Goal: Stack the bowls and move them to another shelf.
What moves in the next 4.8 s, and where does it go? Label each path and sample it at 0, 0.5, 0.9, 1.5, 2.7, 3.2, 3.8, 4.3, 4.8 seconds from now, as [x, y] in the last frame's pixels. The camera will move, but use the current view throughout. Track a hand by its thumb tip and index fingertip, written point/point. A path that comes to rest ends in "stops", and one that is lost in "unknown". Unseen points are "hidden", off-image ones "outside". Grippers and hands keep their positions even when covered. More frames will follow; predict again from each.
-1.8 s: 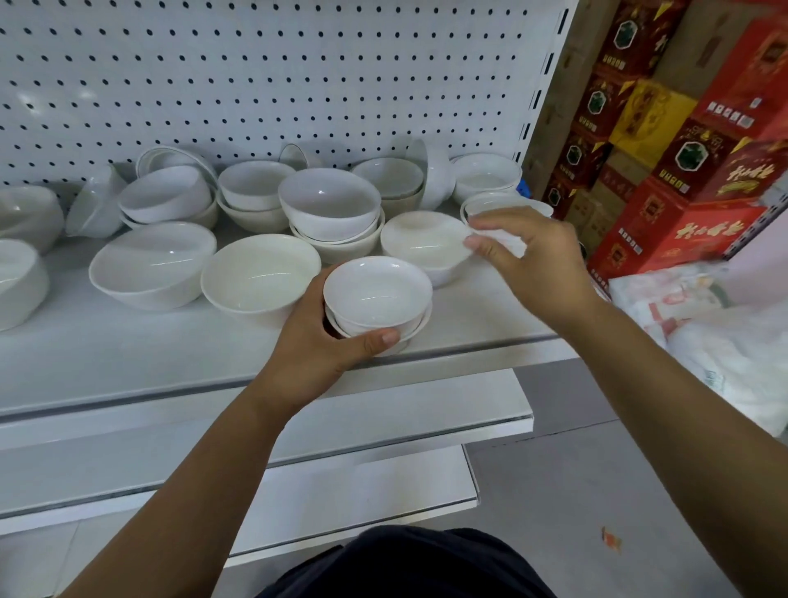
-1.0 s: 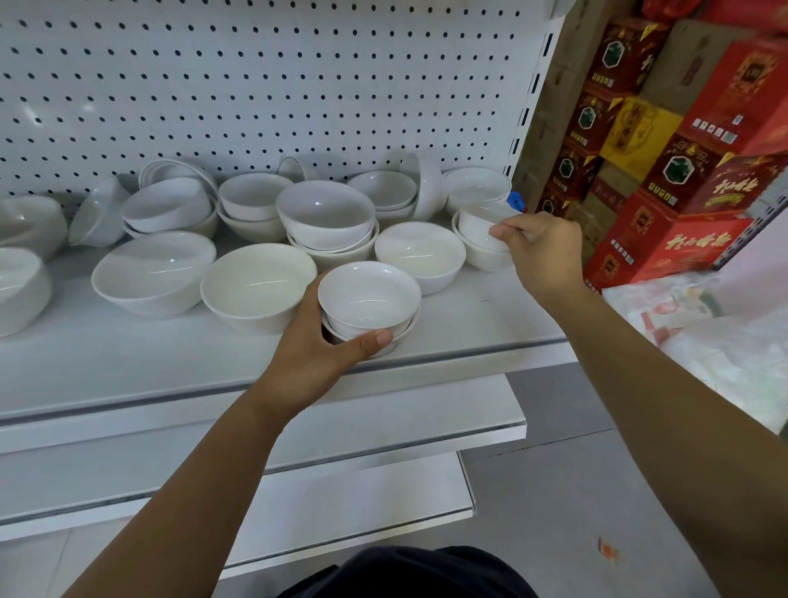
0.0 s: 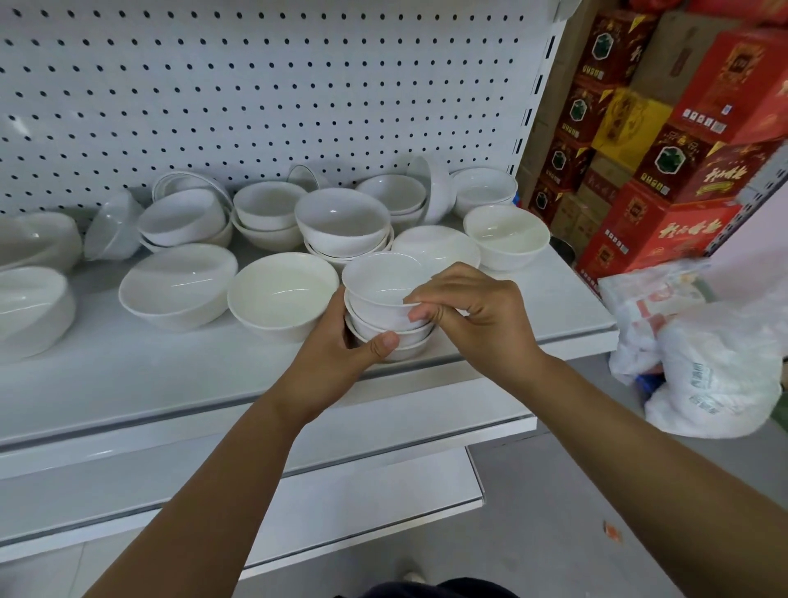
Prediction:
stack of small white bowls: [388, 328] [387, 322] [396, 313] [403, 309] [401, 304] [397, 302] [392, 310] [394, 309] [405, 295]
small white bowl: [387, 289] [380, 284] [400, 285] [432, 276] [434, 270] [422, 269] [402, 309] [405, 309] hidden
small white bowl: [392, 194] [392, 194] [392, 194] [392, 194] [404, 176] [428, 171] [396, 264] [399, 263] [408, 264]
left hand: [399, 336]/[376, 277] [404, 337]/[374, 273] [425, 336]/[366, 266] [424, 328]/[371, 279] [427, 326]/[370, 280] [416, 330]/[369, 278] [400, 329]/[365, 279] [397, 327]/[364, 279] [359, 292]/[357, 266]
right hand: [421, 302]/[415, 304] [420, 323]/[419, 308] [447, 252]/[447, 252] [392, 211]/[398, 208] [403, 144]/[434, 162] [454, 165]/[443, 166] [431, 273]/[425, 280] [422, 293]/[420, 288] [438, 331]/[435, 284]

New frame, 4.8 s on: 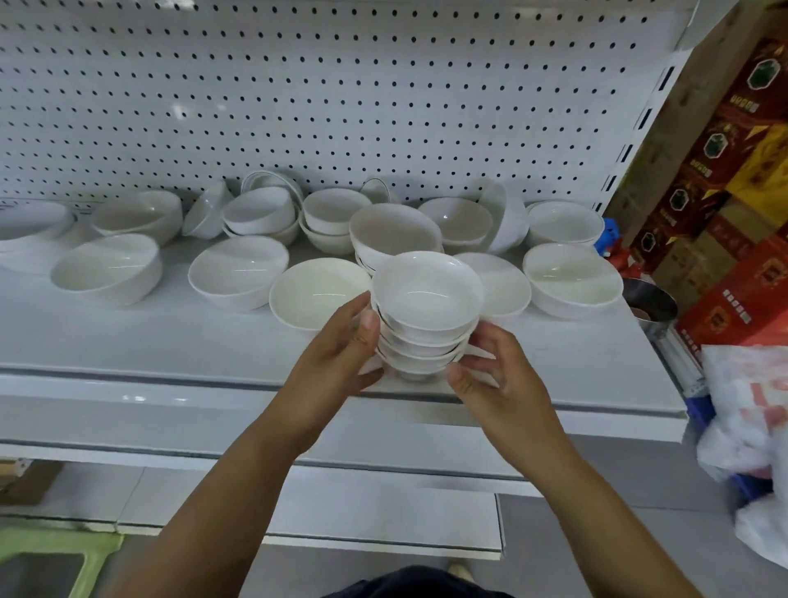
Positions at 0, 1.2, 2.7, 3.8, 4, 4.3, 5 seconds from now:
stack of small white bowls: [425, 325] [180, 357] outside outside outside stops
small white bowl: [427, 296] [138, 330] outside outside outside stops
left hand: [376, 314]/[387, 286] [64, 349]/[129, 312] outside outside outside outside outside
right hand: [448, 371]/[462, 320] [189, 422]/[221, 325] outside [171, 211]/[172, 227] [188, 208]/[196, 227] [190, 205]/[205, 227] [207, 215]/[214, 233]

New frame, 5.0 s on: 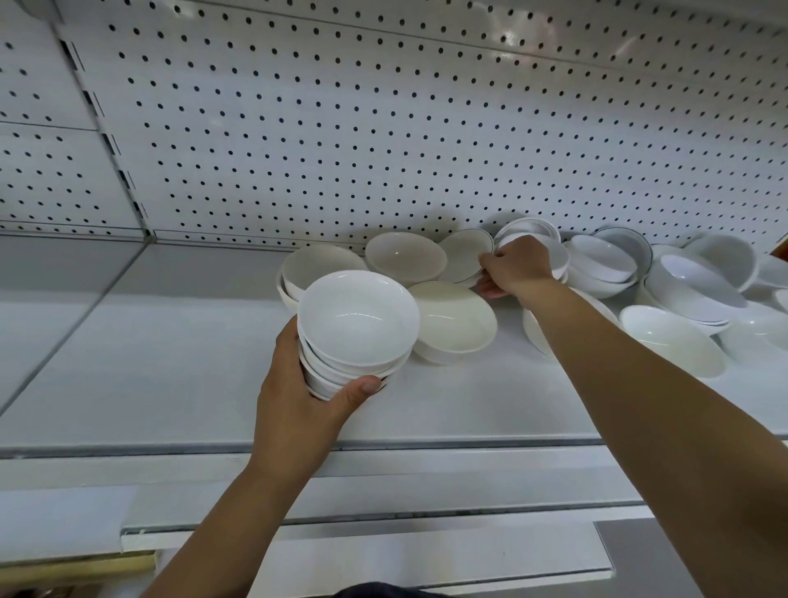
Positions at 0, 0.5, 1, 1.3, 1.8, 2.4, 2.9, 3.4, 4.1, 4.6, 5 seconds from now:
stack of small white bowls: [356, 340] [358, 342] [366, 347] [365, 347] [366, 351] [364, 358] [355, 358] [441, 363] outside outside outside
small white bowl: [358, 319] [359, 320] [368, 323] [368, 323] [368, 328] [369, 325] [359, 326] [439, 322] outside outside outside
left hand: [376, 383]/[317, 309] [394, 407]/[323, 310] [403, 422]/[331, 311] [402, 421]/[332, 313] [399, 422]/[335, 318] [371, 373]/[335, 287] [348, 372]/[324, 297] [451, 377]/[404, 296] outside outside outside
right hand: [489, 262]/[485, 279] [486, 253]/[493, 280] [549, 250]/[570, 269] [579, 275]/[570, 285] [511, 260]/[509, 270] [387, 425]/[411, 358] [368, 417]/[394, 339] [457, 420]/[477, 343] outside outside outside

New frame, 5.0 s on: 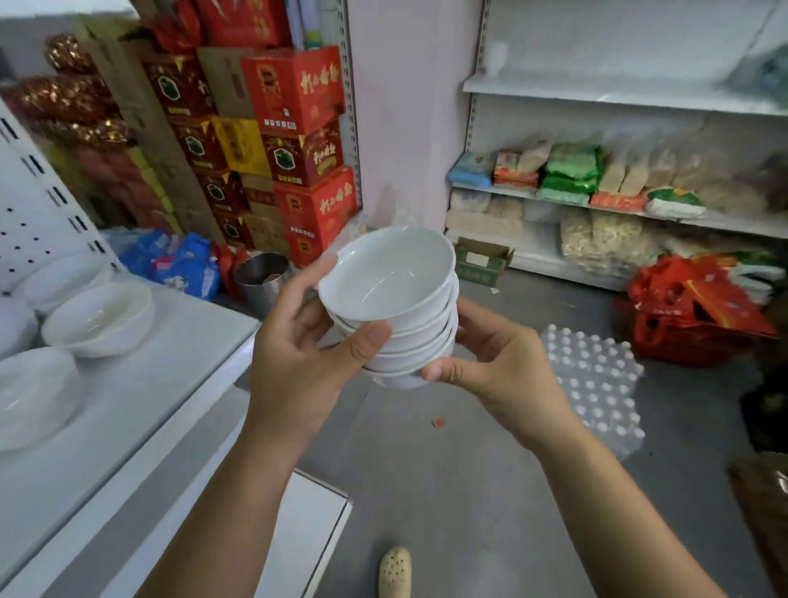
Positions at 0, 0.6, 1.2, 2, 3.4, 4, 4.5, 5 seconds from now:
stack of small white bowls: [393, 314] [486, 230] [518, 189] [509, 140] [518, 93] [515, 96] [513, 97] [508, 95]
small white bowl: [388, 276] [510, 147] [555, 106] [519, 69] [525, 37] [525, 47] stops
left hand: [386, 326]/[338, 257] [502, 161]/[472, 144] [551, 117]/[528, 120] [511, 82]/[507, 78] [520, 48]/[517, 42] [522, 55]/[516, 55] [526, 58]/[519, 54] [520, 61]/[509, 62]
right hand: [421, 368]/[432, 291] [511, 221]/[526, 185] [556, 164]/[560, 139] [519, 111]/[528, 99] [526, 70]/[531, 60] [525, 73]/[528, 66] stops

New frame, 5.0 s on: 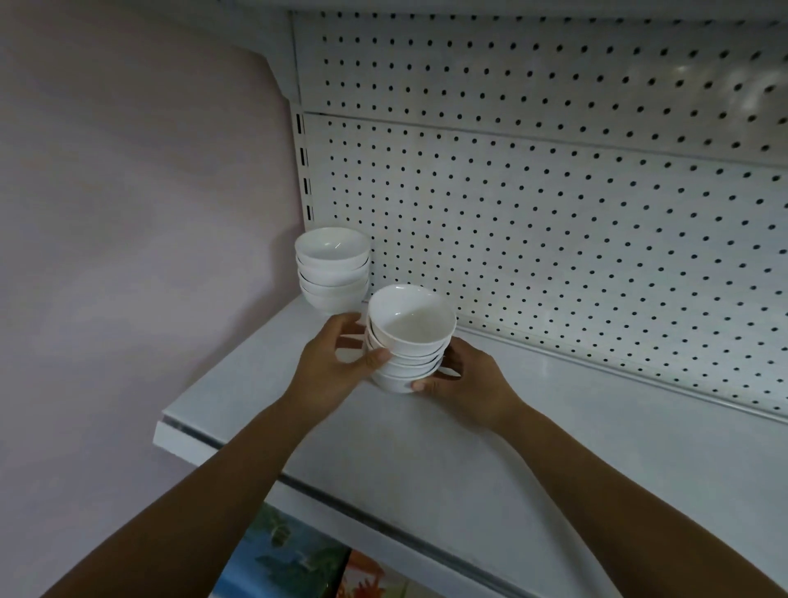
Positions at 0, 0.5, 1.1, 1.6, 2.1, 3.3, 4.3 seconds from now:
stack of small white bowls: [408, 344] [419, 313] [414, 298] [406, 288] [406, 288] hidden hidden
small white bowl: [411, 318] [426, 286] [424, 275] [411, 282] hidden hidden hidden
left hand: [392, 349]/[368, 318] [394, 346]/[388, 312] [388, 339]/[385, 299] [346, 395]/[330, 346] outside unknown
right hand: [414, 387]/[424, 342] [434, 344]/[442, 324] [426, 329]/[441, 328] [389, 414]/[414, 359] outside unknown

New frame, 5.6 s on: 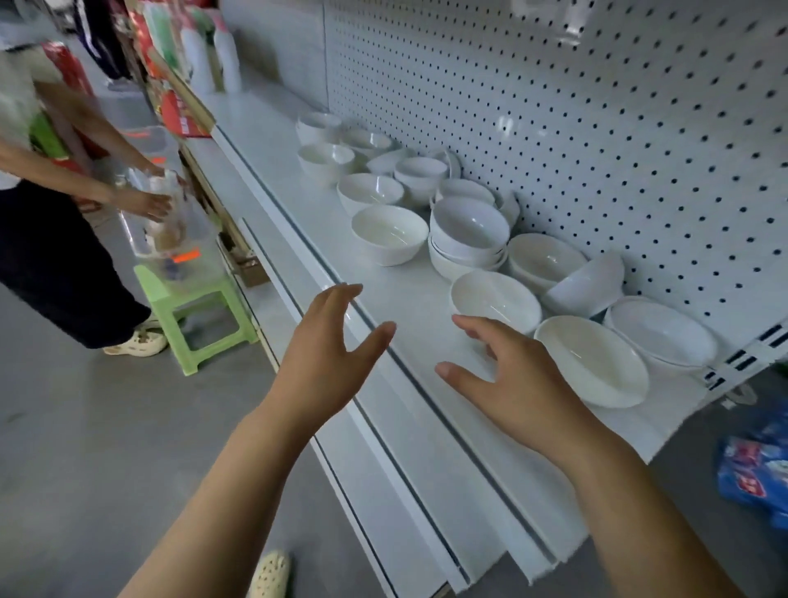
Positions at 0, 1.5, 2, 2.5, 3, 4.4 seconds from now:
wide cream bowl: [389, 234] [352, 183] [347, 142] [343, 154] [332, 149] [338, 171]
wide cream bowl: [326, 162] [326, 162] [326, 162] [326, 162] [322, 133] [376, 183]
left hand: [391, 323]/[360, 280] [317, 181]/[328, 183] [309, 159]/[293, 145] [327, 174]/[314, 148] [306, 150]/[299, 134] [351, 154]/[348, 138]
right hand: [440, 363]/[453, 308] [354, 225]/[376, 227] [348, 170]/[372, 175] [342, 187]/[364, 190] [334, 185]/[368, 176] [331, 200]/[393, 187]

